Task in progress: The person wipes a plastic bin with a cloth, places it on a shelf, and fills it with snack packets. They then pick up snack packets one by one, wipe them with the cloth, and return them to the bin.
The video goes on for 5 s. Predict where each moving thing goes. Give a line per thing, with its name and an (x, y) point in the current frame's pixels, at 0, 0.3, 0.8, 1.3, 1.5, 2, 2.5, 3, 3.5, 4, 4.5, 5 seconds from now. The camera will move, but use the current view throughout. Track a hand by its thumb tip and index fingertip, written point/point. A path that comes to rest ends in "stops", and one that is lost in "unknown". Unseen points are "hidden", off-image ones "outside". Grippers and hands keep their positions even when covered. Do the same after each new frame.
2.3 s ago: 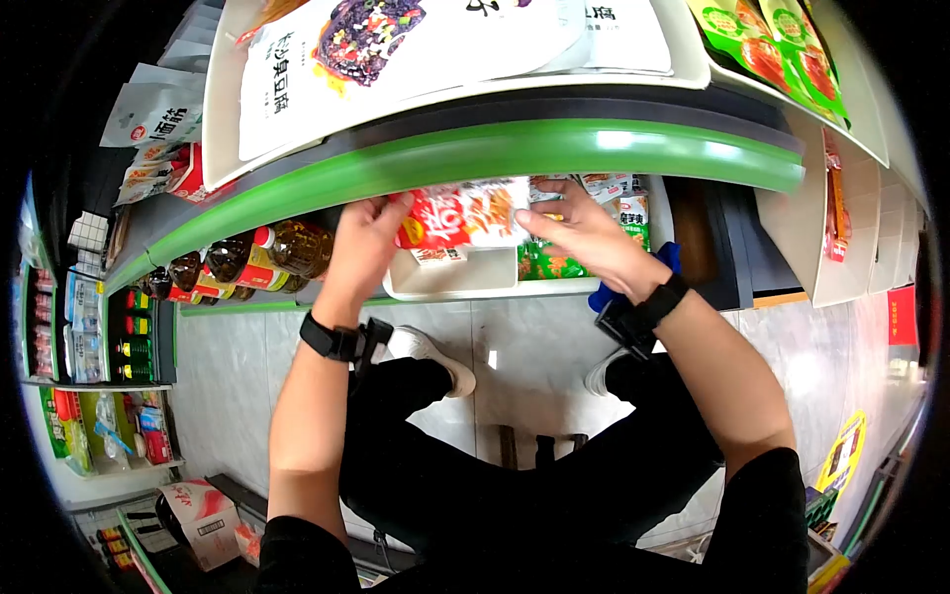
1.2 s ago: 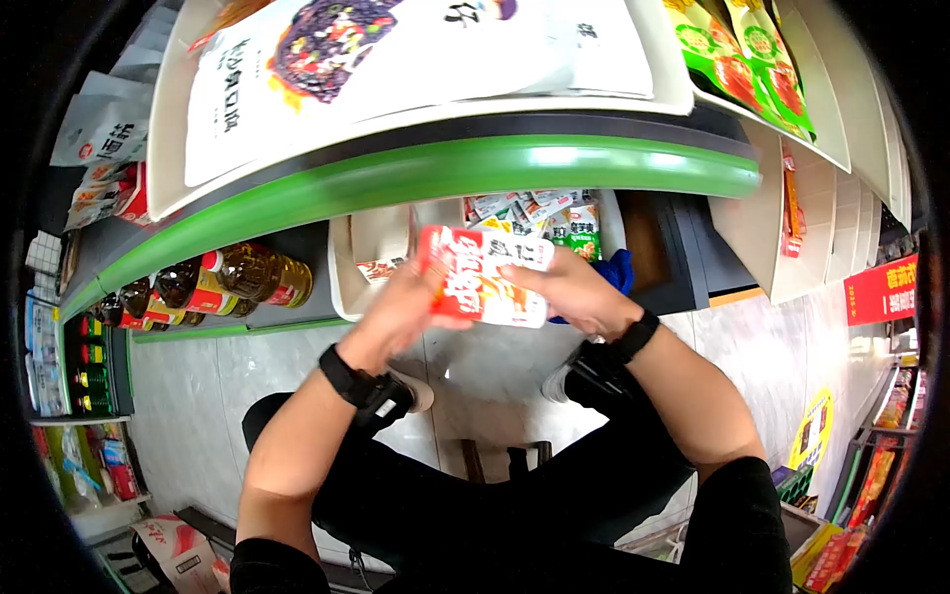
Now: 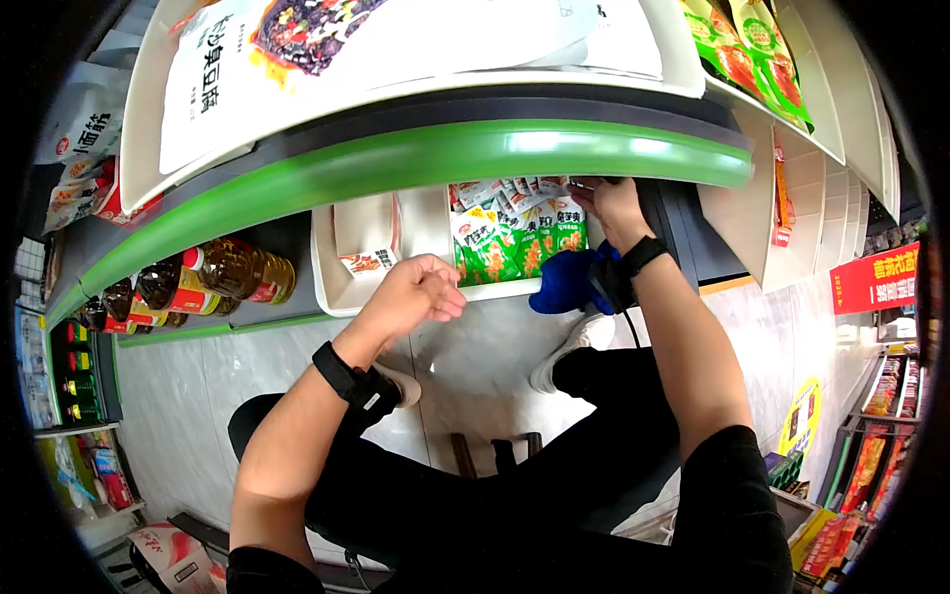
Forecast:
blue cloth: (568, 281) (568, 281) (564, 283) (556, 311) (538, 309) (497, 283) (500, 343) (627, 321) (666, 326) (661, 313) (686, 265) (551, 274)
red and white snack packet: hidden hidden hidden hidden hidden hidden hidden hidden hidden hidden (568, 209) (495, 325)
left hand: (444, 280)/(455, 284) (446, 245)/(491, 240) (473, 238)/(517, 273) (552, 292)/(538, 282) (524, 276)/(500, 282) (472, 271)/(455, 249) (488, 298)/(499, 293) (515, 226)/(522, 219) (546, 191)/(543, 176) (563, 185)/(553, 175) (563, 204)/(559, 183) (502, 331)/(490, 261)
right hand: (585, 174)/(583, 165) (498, 258)/(482, 209) (570, 293)/(578, 266) (567, 283)/(554, 284) (546, 280)/(534, 281) (521, 265)/(516, 265) (515, 305)/(505, 302) (620, 286)/(619, 294) (652, 306)/(652, 313) (651, 300)/(648, 299) (679, 245)/(676, 253) (530, 330)/(526, 287)

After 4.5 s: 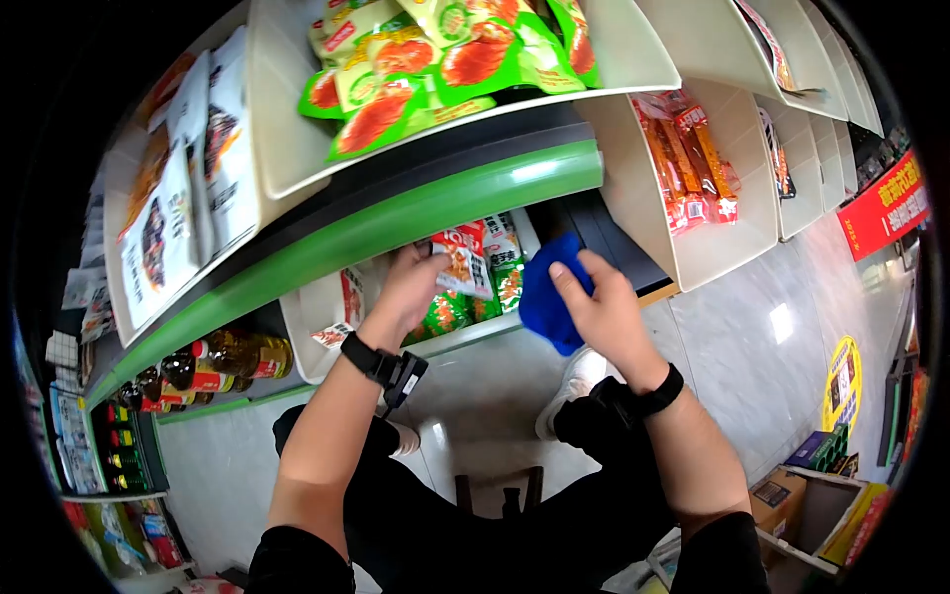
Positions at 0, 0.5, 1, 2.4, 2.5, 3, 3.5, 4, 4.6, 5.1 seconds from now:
blue cloth: (551, 293) (365, 334) (381, 349) (356, 337) (375, 332) (384, 324) (370, 347) (374, 359) (375, 366) (371, 358)
red and white snack packet: (462, 260) (376, 382) (345, 381) (375, 392) (378, 394) (373, 394) (354, 398) (345, 403) (346, 407) (367, 403)
left hand: (450, 258)/(452, 238) (375, 387)/(368, 331) (342, 380)/(344, 349) (372, 394)/(378, 353) (374, 400)/(381, 358) (341, 382)/(369, 353) (331, 385)/(357, 356) (322, 386)/(354, 354) (304, 386)/(361, 350) (321, 372)/(384, 359)
right hand: (556, 269)/(567, 277) (383, 385)/(368, 353) (393, 368)/(383, 338) (381, 374)/(364, 332) (396, 355)/(390, 328) (409, 353)/(393, 302) (393, 404)/(358, 360) (389, 428)/(362, 394) (381, 441)/(348, 414) (388, 404)/(348, 369)

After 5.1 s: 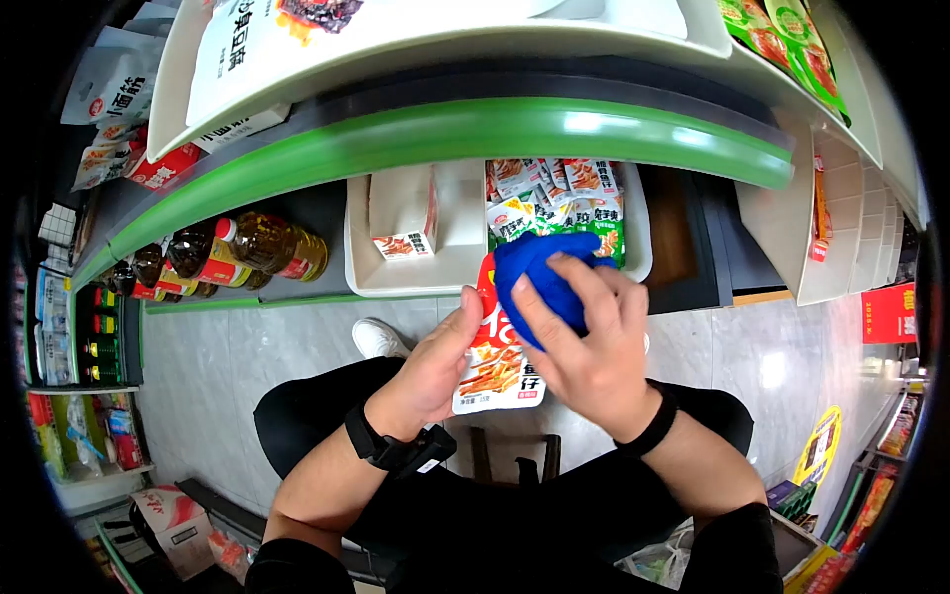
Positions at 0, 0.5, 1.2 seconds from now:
right hand: (532, 342)/(518, 286) (522, 333)/(516, 271) (522, 326)/(521, 264)

